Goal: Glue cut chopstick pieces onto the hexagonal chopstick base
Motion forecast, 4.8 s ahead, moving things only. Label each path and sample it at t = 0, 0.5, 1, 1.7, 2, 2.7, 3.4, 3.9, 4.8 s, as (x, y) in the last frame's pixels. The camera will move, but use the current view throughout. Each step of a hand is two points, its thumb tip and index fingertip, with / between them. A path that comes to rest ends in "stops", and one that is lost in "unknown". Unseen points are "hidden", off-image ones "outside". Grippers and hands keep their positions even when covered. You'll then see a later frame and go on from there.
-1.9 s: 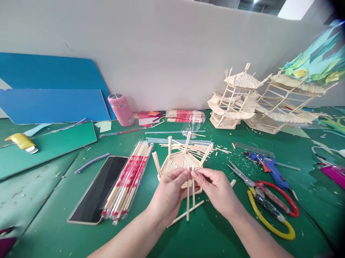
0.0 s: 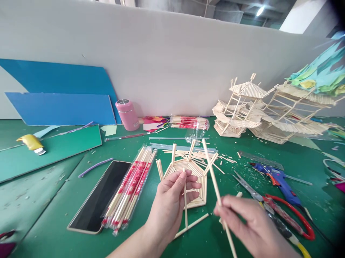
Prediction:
cut chopstick piece: (185, 201) (187, 205) (192, 205) (191, 203) (190, 200) (200, 191) (213, 192) (212, 170) hidden
wooden chopstick: (218, 197) (209, 208) (198, 219) (197, 229) (197, 229) (212, 218) (206, 193) stops
left hand: (188, 173)/(192, 173) (189, 173)/(196, 175) (189, 176)/(195, 177) (190, 174)/(191, 175) (190, 175)/(193, 175) (195, 186)/(196, 172) (201, 201)/(205, 211) (210, 193)/(213, 218) (214, 194)/(218, 211)

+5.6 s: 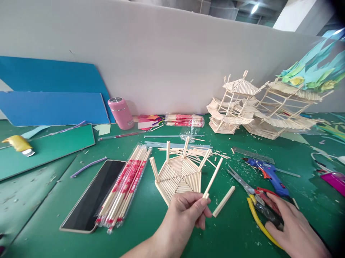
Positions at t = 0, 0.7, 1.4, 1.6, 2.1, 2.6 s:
scissors with red and yellow handles: (260, 201) (259, 204) (234, 219) (235, 218) (231, 219) (227, 220)
wooden chopstick: (205, 196) (194, 184) (203, 192) (205, 194) (202, 194) (201, 193)
left hand: (209, 197)/(215, 214) (201, 183)/(204, 200) (207, 197)/(209, 214) (209, 199)/(210, 215) (208, 198)/(208, 215) (206, 197)/(203, 216)
right hand: (270, 216)/(267, 195) (260, 216)/(260, 193) (239, 236)/(229, 197) (242, 243)/(231, 197) (234, 233)/(223, 205) (235, 247)/(219, 227)

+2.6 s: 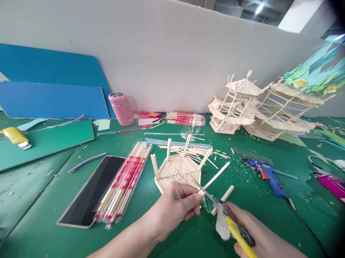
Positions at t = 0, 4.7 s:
scissors with red and yellow handles: (229, 219) (229, 226)
left hand: (207, 195)/(204, 214) (202, 196)/(196, 214)
right hand: (234, 245)/(218, 225) (224, 252)/(215, 221)

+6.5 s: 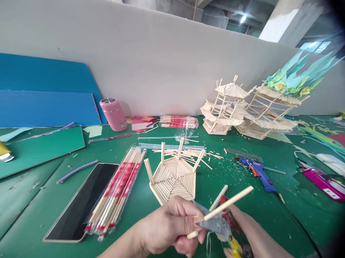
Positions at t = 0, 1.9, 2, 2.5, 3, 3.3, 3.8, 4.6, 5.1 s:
scissors with red and yellow handles: (226, 233) (255, 203) stops
cut chopstick piece: hidden hidden hidden (142, 215) (141, 214) (146, 208) (154, 215) (149, 207) (170, 204)
wooden chopstick: (208, 217) (203, 211) (202, 210) (194, 196) (188, 195) (150, 195) (154, 209) (149, 204) (193, 197)
left hand: (203, 220)/(202, 244) (197, 218)/(196, 227) (194, 217)/(194, 224) (180, 204)/(184, 212) (178, 200)/(181, 208) (187, 215)/(186, 226) (195, 203)/(198, 213) (183, 201)/(187, 189) (191, 200)/(196, 199)
right hand: (225, 245)/(213, 216) (240, 214)/(232, 195) (218, 214)/(206, 204) (202, 197)/(199, 204) (197, 195)/(197, 205) (221, 250)/outside (222, 154)/(217, 153) (200, 153)/(197, 149) (198, 201)/(191, 191)

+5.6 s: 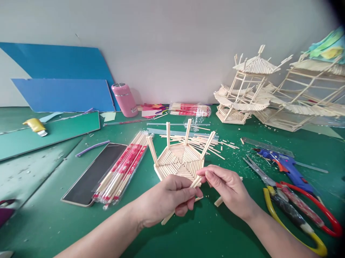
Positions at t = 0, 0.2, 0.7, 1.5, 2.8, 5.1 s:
glued bundle of chopstick pieces: (219, 201) (219, 201) (219, 201) (219, 201) (212, 173) (145, 183)
cut chopstick piece: (193, 184) (193, 185) (191, 180) hidden (169, 231) (169, 231)
wooden chopstick: (196, 184) (196, 186) (194, 180) hidden (172, 227) (172, 227)
cut chopstick piece: (171, 214) (171, 214) (171, 214) (177, 215) (180, 221) (180, 221)
left hand: (200, 189)/(203, 200) (201, 191)/(202, 202) (198, 183)/(200, 200) (178, 184)/(177, 198) (160, 217)/(167, 195) (148, 185)/(155, 178)
right hand: (206, 175)/(196, 175) (203, 179)/(198, 182) (210, 170)/(217, 185) (192, 207)/(193, 214) (230, 180)/(217, 172) unknown

